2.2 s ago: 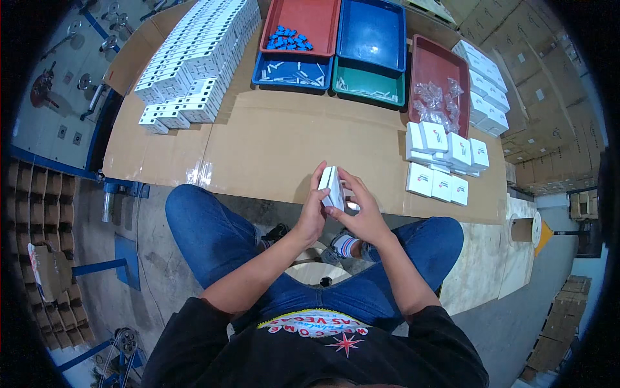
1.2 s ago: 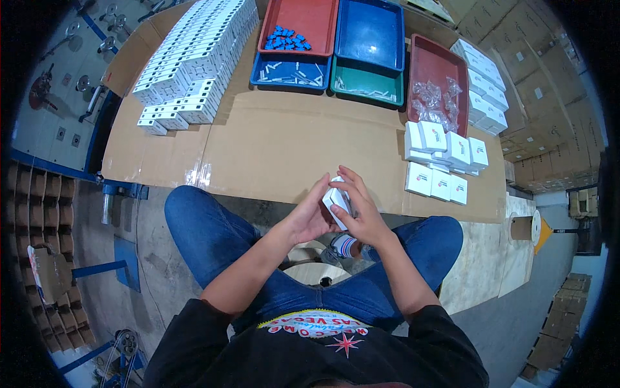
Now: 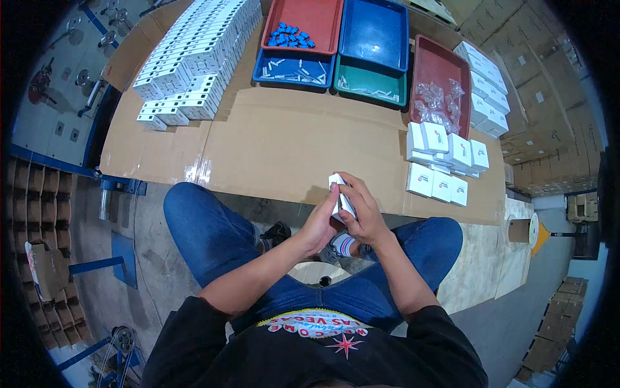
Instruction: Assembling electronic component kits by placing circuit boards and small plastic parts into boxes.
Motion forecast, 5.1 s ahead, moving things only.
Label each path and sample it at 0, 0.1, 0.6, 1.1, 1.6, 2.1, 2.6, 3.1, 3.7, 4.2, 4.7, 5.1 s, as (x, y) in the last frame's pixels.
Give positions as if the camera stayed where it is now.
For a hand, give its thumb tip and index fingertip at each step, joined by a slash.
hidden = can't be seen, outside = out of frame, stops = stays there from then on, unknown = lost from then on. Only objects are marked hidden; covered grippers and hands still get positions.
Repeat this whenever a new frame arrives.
white square box lid: (346, 201) (346, 201) (346, 201) (344, 195) (341, 193) (339, 190) (340, 187) (340, 200) (344, 198) (346, 198) (345, 191) (346, 196)
left hand: (330, 183)/(354, 189) (331, 185)/(354, 190) (330, 185)/(351, 190) (332, 182)/(329, 171) (341, 189)/(325, 163) (332, 184)/(324, 164) (321, 177)/(342, 181) (323, 175)/(348, 186) (329, 184)/(351, 187) (329, 186)/(351, 187) (336, 192)/(331, 168) (341, 192)/(335, 172)
right hand: (334, 213)/(336, 186) (334, 213)/(337, 186) (337, 214)/(336, 184) (332, 206)/(336, 170) (345, 198)/(339, 170) (341, 203)/(337, 172) (333, 209)/(337, 172) (328, 221)/(334, 176) (332, 217)/(338, 176) (337, 218)/(341, 176) (332, 214)/(340, 169) (336, 212)/(338, 177)

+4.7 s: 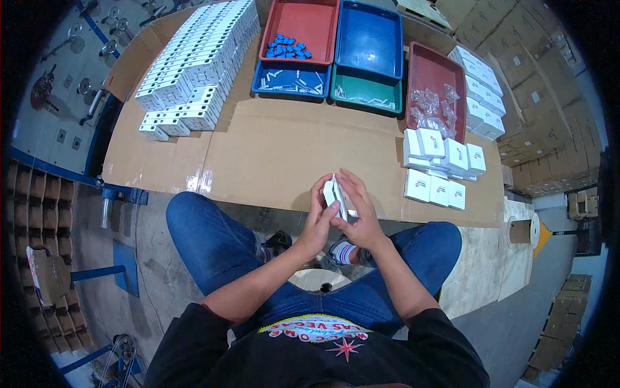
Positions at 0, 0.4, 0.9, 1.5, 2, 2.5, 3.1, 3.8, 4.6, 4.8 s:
white plastic box base: (331, 197) (333, 196) (324, 198) (333, 198) (337, 203) (333, 205) (333, 204) (319, 202) (327, 203) (327, 202)
white square box lid: (342, 199) (344, 204) (336, 203) (325, 202) (330, 206) (326, 206) (325, 206) (330, 201) (338, 199) (339, 198)
left hand: (333, 200)/(329, 176) (338, 199)/(332, 180) (328, 201)/(325, 181) (345, 217)/(320, 171) (352, 232)/(334, 177) (347, 224)/(331, 179) (345, 221)/(332, 180) (303, 177)/(330, 181) (322, 181)/(344, 190) (320, 179)/(345, 185)
right hand: (330, 221)/(337, 177) (334, 219)/(335, 185) (329, 219)/(329, 187) (344, 202)/(337, 178) (342, 188)/(327, 187) (336, 192)/(321, 191) (339, 193)/(322, 195) (325, 221)/(331, 179) (329, 214)/(328, 184) (328, 216)/(329, 185)

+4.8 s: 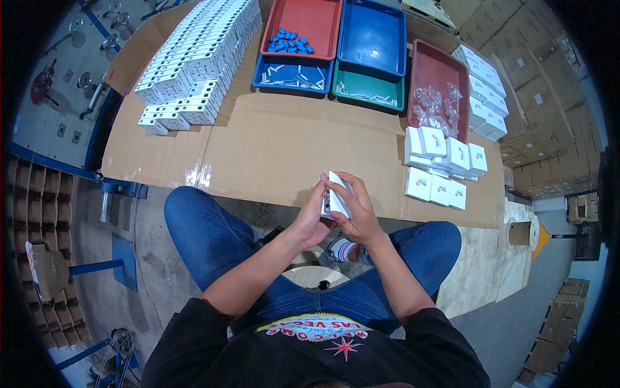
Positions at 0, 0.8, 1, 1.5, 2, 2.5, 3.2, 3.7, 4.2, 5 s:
white plastic box base: (326, 199) (329, 217) (331, 221) (334, 222) (331, 215) (329, 211) (336, 201) (335, 186) (334, 192) (336, 197)
white square box lid: (339, 195) (336, 213) (338, 214) (339, 216) (343, 208) (337, 212) (352, 203) (346, 190) (343, 192) (344, 197)
left hand: (319, 175)/(345, 182) (319, 194)/(340, 196) (320, 195)/(341, 199) (321, 197)/(341, 203) (320, 190)/(341, 196) (316, 179)/(348, 190) (339, 194)/(357, 200) (347, 207)/(325, 160) (348, 216)/(329, 161) (350, 225)/(333, 169)
right hand: (327, 213)/(328, 182) (320, 220)/(333, 195) (320, 218)/(336, 200) (321, 214)/(338, 205) (325, 214)/(341, 191) (318, 233)/(328, 186) (346, 226)/(345, 183) (359, 208)/(354, 169) (341, 194)/(332, 176) (344, 190)/(327, 184)

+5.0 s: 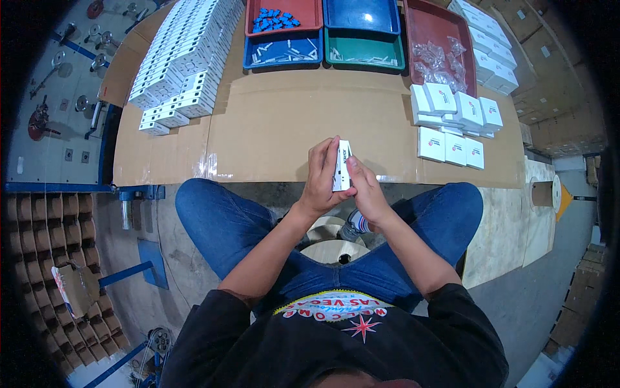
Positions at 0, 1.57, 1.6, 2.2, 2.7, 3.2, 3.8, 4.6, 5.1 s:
white plastic box base: (342, 166) (295, 135) (296, 139) (298, 131) stops
white square box lid: (350, 165) (361, 133) (359, 134) stops
small clear plastic bag: hidden hidden hidden hidden hidden (455, 57) (461, 56) (347, 168) (344, 165)
left hand: (360, 194)/(335, 137) (288, 142)/(281, 138) (297, 148)/(276, 138) (312, 152)/(278, 130) (300, 145)/(275, 130) (299, 146)/(278, 134) (301, 146)/(278, 132) (336, 161)/(339, 162) (341, 165)/(336, 160)
right hand: (349, 158)/(333, 154) (370, 144)/(380, 123) (370, 146)/(384, 123) (364, 154)/(363, 134) (422, 99)/(423, 89) (454, 72)/(459, 68) (465, 53)/(465, 56) (354, 164)/(350, 152) (353, 162)/(351, 150)

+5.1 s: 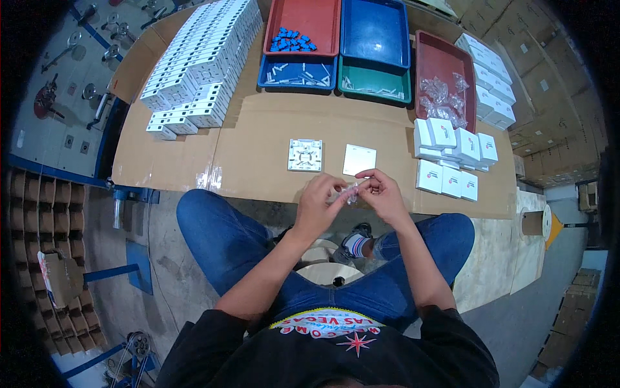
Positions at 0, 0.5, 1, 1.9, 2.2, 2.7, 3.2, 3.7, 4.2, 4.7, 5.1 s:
small clear plastic bag: (349, 192) (350, 192) (352, 190) (343, 192) (344, 191) (339, 187) (327, 175) (324, 178) (327, 174) (333, 177) (331, 171)
small white plastic sleeve: hidden hidden hidden hidden hidden hidden hidden (372, 87) (369, 121) (338, 167) hidden
left hand: (347, 191)/(342, 187) (351, 196)/(348, 196) (345, 195)/(346, 196) (341, 183)/(345, 193) (347, 188)/(350, 190) (346, 187)/(347, 182) (334, 176)/(333, 170) (337, 178)/(330, 171) (344, 180)/(333, 163) (346, 181)/(337, 164) (339, 170)/(336, 163)
right hand: (356, 190)/(355, 178) (355, 189)/(357, 178) (355, 189)/(360, 183) (347, 203)/(348, 196) (352, 199)/(351, 191) (353, 191)/(350, 185) (380, 88)/(378, 83) (374, 88)/(372, 88) (369, 126)/(367, 121) (345, 171)/(345, 169) (342, 111)/(342, 110)

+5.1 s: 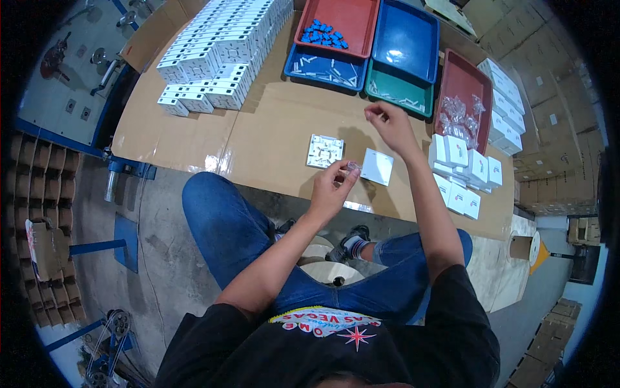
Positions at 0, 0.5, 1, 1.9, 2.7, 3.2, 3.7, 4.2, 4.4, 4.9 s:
small clear plastic bag: (349, 172) (351, 170) (346, 167) (350, 169) (353, 178) (355, 181) stops
small white wall plug: hidden (349, 81) (358, 96) hidden hidden hidden hidden hidden hidden hidden
small white plastic sleeve: hidden hidden hidden hidden (374, 86) (389, 87) (374, 172) hidden hidden hidden
left hand: (357, 173)/(354, 164) (359, 174)/(354, 162) (359, 171)/(350, 155) (360, 174)/(356, 163) (359, 180)/(359, 174) (361, 185)/(360, 175) (368, 190)/(364, 172) stops
right hand: (366, 114)/(366, 113) (356, 79)/(353, 78) (364, 100)/(363, 95) (376, 158)/(376, 158) (376, 89)/(377, 86) (385, 88)/(387, 87) (379, 170)/(378, 167) (371, 161)/(373, 161) (367, 119)/(367, 118) (342, 71)/(343, 69)

